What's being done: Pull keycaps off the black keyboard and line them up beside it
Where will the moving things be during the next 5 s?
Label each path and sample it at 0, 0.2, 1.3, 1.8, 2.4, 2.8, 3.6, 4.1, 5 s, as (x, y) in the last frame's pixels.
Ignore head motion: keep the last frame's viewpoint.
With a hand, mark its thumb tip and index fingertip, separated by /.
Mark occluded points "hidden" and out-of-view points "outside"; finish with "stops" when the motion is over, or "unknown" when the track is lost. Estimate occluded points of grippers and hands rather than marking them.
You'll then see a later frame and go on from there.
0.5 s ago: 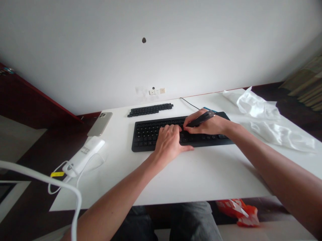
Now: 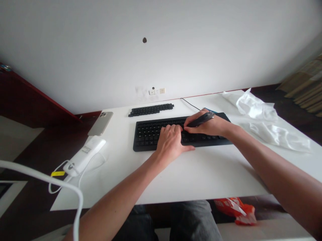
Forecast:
black keycap puller with brush: (200, 120) (195, 120) (200, 121) (205, 122) (196, 109) (199, 107) (195, 108) stops
left hand: (193, 147)/(181, 134) (194, 148)/(181, 135) (193, 139)/(181, 131) (187, 132)/(186, 129) (185, 132)/(184, 127) (186, 131)/(183, 121) (181, 119)/(180, 126) (180, 118)/(179, 122) (177, 117)/(176, 118)
right hand: (185, 129)/(186, 131) (182, 129)/(184, 130) (183, 130)/(186, 131) (184, 129)/(187, 130) (182, 119)/(184, 122) (183, 116)/(185, 118) (178, 115)/(180, 119) (178, 115)/(180, 118) (176, 115)/(178, 118)

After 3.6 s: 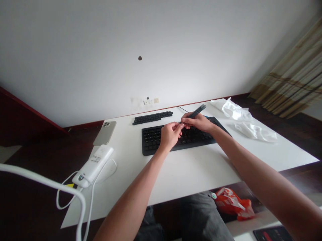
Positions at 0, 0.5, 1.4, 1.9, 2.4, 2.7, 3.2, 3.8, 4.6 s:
black keycap: hidden hidden hidden hidden (179, 128) (180, 129) hidden hidden (190, 137)
left hand: (184, 123)/(184, 129) (183, 122)/(182, 126) (181, 122)/(179, 123) (186, 134)/(184, 131) (184, 130)/(184, 127) (186, 131)/(184, 128) (189, 125)/(183, 130) (191, 141)/(196, 137) (191, 140)/(195, 137)
right hand: (182, 120)/(183, 123) (182, 120)/(182, 123) (180, 120)/(181, 122) (185, 112)/(186, 113) stops

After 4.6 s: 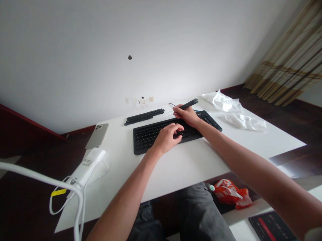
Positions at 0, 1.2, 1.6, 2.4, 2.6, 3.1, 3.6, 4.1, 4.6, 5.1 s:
black keycap: (179, 133) (173, 125) (172, 125) (162, 122) (156, 122) (154, 119) (158, 116) (155, 116) stops
left hand: (180, 136)/(184, 132) (172, 128)/(178, 123) (173, 127)/(176, 124) (163, 123)/(164, 122) (156, 123)/(157, 120) (154, 121)/(155, 120) (156, 118)/(159, 117) (154, 118)/(158, 116) (153, 118)/(158, 116) (152, 119)/(156, 118)

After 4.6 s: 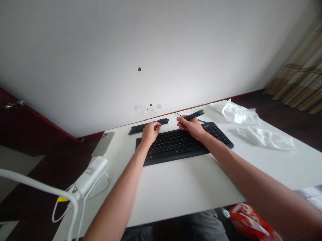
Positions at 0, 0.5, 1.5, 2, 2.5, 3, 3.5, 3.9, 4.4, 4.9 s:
left hand: (157, 128)/(162, 126) (156, 129)/(160, 128) (158, 128)/(160, 128) (157, 128)/(161, 127) (157, 128)/(160, 126) (157, 128)/(159, 125) (157, 128)/(159, 125) (171, 131)/(171, 130) (193, 157)/(183, 139) (192, 157)/(185, 140)
right hand: (177, 118)/(178, 122) (176, 118)/(178, 121) (176, 118)/(178, 121) (175, 118)/(178, 122) (175, 119)/(178, 122) (175, 119)/(177, 122) (174, 120)/(176, 122) (181, 112)/(177, 121) (184, 113)/(184, 116) (184, 112)/(185, 115)

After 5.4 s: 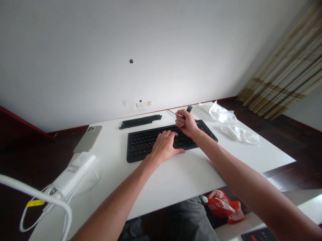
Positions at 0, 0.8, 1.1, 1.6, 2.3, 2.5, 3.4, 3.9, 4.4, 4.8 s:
right hand: (177, 112)/(179, 116) (176, 113)/(178, 117) (176, 114)/(177, 117) (175, 114)/(176, 117) (172, 118)/(171, 123) (171, 120)/(169, 124) (174, 118)/(171, 122) (174, 117)/(173, 121) (175, 116)/(175, 120) (179, 113)/(179, 118)

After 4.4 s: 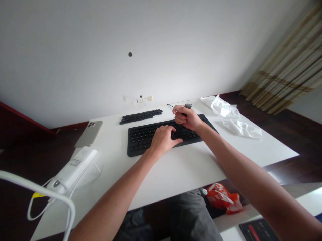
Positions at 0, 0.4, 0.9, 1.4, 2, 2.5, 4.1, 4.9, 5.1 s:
black keycap puller with brush: (185, 112) (187, 111) (188, 111) (189, 108) (182, 111) (186, 108) (174, 118) (170, 117) (163, 113)
black keycap: hidden hidden hidden (177, 132) (177, 131) (176, 129) (163, 121) (161, 118) (158, 117)
left hand: (182, 140)/(176, 132) (182, 140)/(176, 132) (182, 140)/(176, 132) (181, 140)/(178, 130) (177, 133)/(177, 131) (177, 130)/(175, 128) (163, 120)/(162, 121) (110, 113)/(119, 122) (117, 113)/(123, 122)
right hand: (176, 109)/(176, 114) (179, 107)/(180, 112) (181, 106)/(181, 110) (185, 102)/(185, 106) (182, 101)/(180, 107) (191, 97)/(184, 106) (166, 121)/(164, 120) (164, 119)/(163, 119) (160, 118)/(160, 117)

